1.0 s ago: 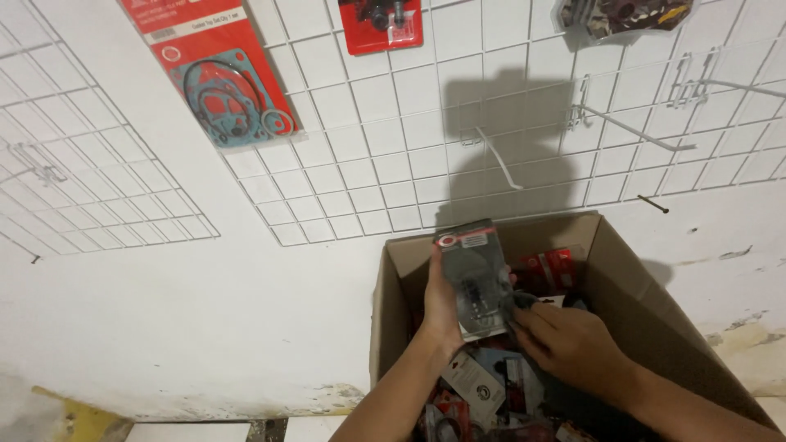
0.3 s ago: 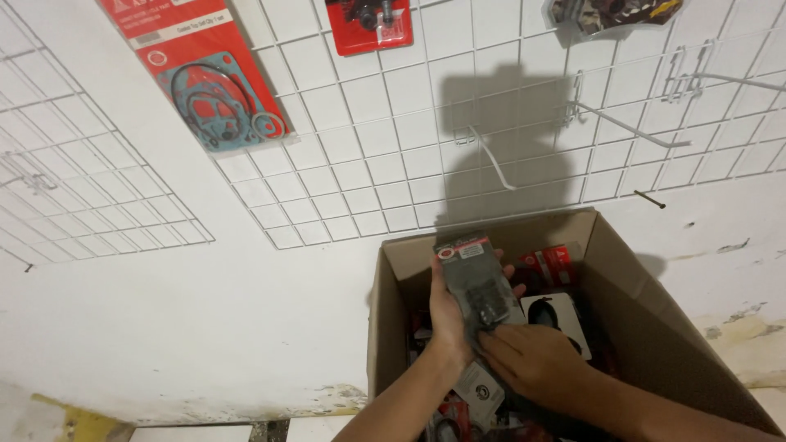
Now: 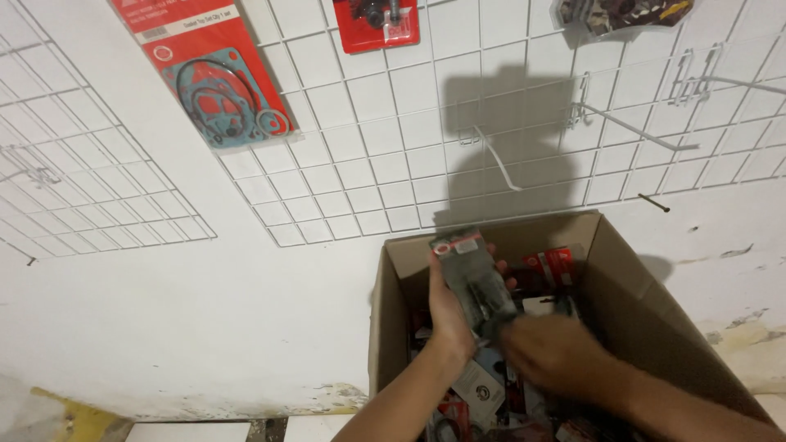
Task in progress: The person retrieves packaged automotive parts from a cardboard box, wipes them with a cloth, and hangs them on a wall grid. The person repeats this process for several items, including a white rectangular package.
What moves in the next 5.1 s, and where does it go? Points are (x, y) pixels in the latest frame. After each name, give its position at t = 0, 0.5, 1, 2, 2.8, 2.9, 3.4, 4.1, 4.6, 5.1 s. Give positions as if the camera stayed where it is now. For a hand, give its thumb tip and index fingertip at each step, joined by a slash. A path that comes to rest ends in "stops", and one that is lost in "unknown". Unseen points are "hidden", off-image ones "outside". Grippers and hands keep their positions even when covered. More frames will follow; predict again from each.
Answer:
grey and red packaged auto part: (474, 282) (485, 285) (482, 286) (500, 308) (502, 315) (505, 324) (506, 313) (509, 310) (507, 305) (489, 296)
dark grey cloth: (550, 405) (545, 398) (541, 403) (543, 367) (545, 380) (550, 383) (555, 352) (562, 369) (561, 353) (558, 368)
left hand: (429, 253)/(489, 245) (457, 263)/(504, 265) (452, 263)/(489, 254) (474, 256)/(529, 270) (481, 262)/(529, 276) (481, 262)/(533, 279) (490, 259)/(528, 272) (479, 254)/(514, 269) (472, 253)/(517, 266) (442, 247)/(509, 245)
right hand: (509, 351)/(507, 339) (508, 343)/(505, 328) (500, 343)/(498, 329) (509, 297)/(509, 279) (504, 319)/(504, 284) (511, 319)/(497, 294) (534, 282)/(516, 259) (534, 302)/(513, 286) (546, 281)/(524, 258) (528, 291)/(520, 271)

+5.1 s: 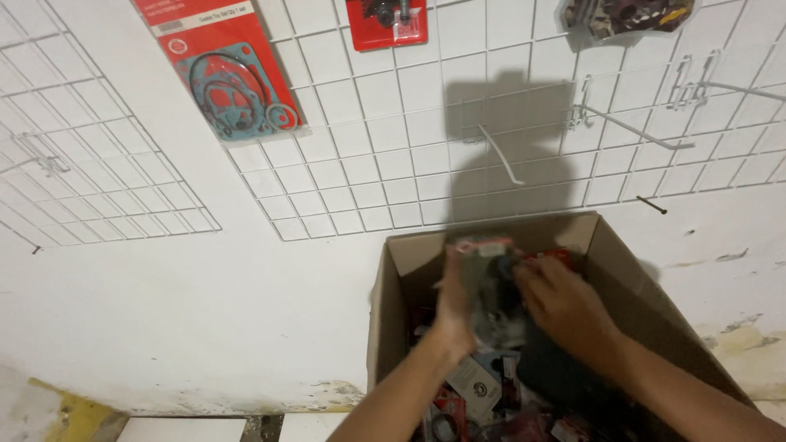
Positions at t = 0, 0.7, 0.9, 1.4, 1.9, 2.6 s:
grey and red packaged auto part: (489, 293) (468, 273) (470, 273) (494, 304) (507, 317) (500, 317)
dark grey cloth: (555, 366) (561, 405) (556, 409) (544, 384) (558, 369) (551, 370)
left hand: (443, 243)/(510, 243) (415, 244)/(481, 228) (417, 246)/(483, 234) (468, 257)/(510, 250) (487, 263)/(528, 258) (485, 257)/(515, 280)
right hand: (527, 289)/(519, 270) (520, 333)/(509, 309) (511, 352)/(494, 331) (514, 314)/(504, 290) (537, 296)/(517, 281) (520, 293)/(504, 279)

